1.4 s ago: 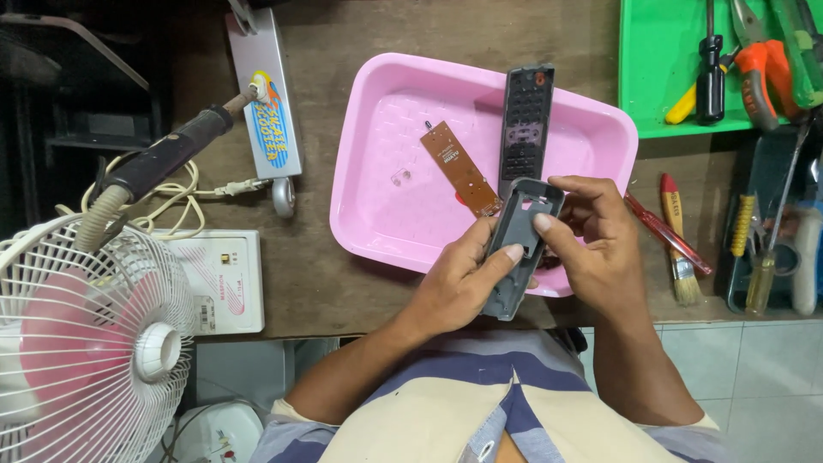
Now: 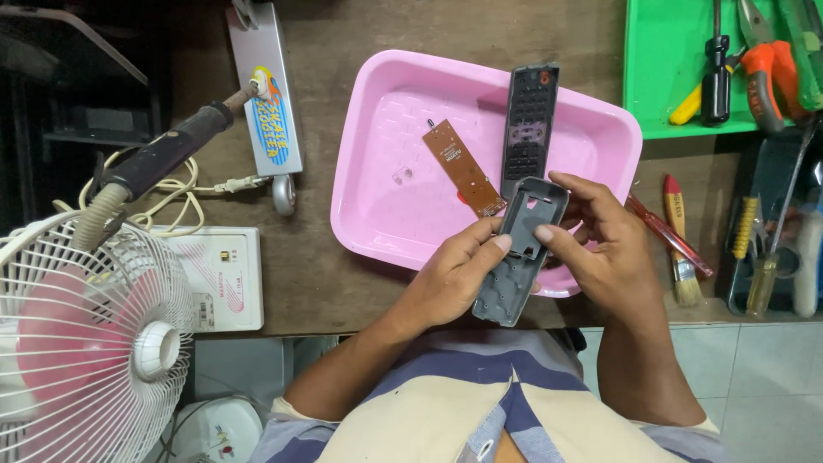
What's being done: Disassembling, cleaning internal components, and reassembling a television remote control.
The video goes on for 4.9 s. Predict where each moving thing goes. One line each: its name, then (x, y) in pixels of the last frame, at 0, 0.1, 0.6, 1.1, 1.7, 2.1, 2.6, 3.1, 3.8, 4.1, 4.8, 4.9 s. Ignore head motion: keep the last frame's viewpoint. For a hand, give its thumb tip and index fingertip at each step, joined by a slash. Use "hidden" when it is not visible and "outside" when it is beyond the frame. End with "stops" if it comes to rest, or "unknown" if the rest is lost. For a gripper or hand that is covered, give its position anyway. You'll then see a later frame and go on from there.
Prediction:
dark gray remote back casing: (521, 252) (522, 250) (541, 244) (534, 245) (513, 206) (498, 192) (502, 210) (499, 212) (500, 228) (502, 228) (508, 217) (502, 205)
small metal battery spring: (403, 176) (403, 176) (403, 176) (436, 173) (483, 168) (519, 164) (534, 165) (522, 163) hidden hidden hidden hidden
left hand: (508, 238)/(529, 230) (509, 240)/(530, 229) (396, 183)/(398, 163) (396, 183)/(405, 177) (520, 179)/(526, 168) (508, 170)/(514, 160) (511, 184)/(519, 179) (510, 188)/(514, 184) (509, 198)/(512, 197) (511, 197)/(513, 197) (513, 185)/(521, 186) (503, 173)/(510, 176)
right hand: (542, 229)/(556, 176) (545, 222)/(555, 177) (569, 208)/(576, 173) (564, 209)/(569, 174) (540, 151)/(543, 110) (525, 166)/(517, 148) (543, 162)/(536, 157) (536, 161)/(521, 160) (551, 159)/(538, 161) (540, 174)/(530, 176) (641, 126)/(633, 124) (673, 129)/(671, 131)

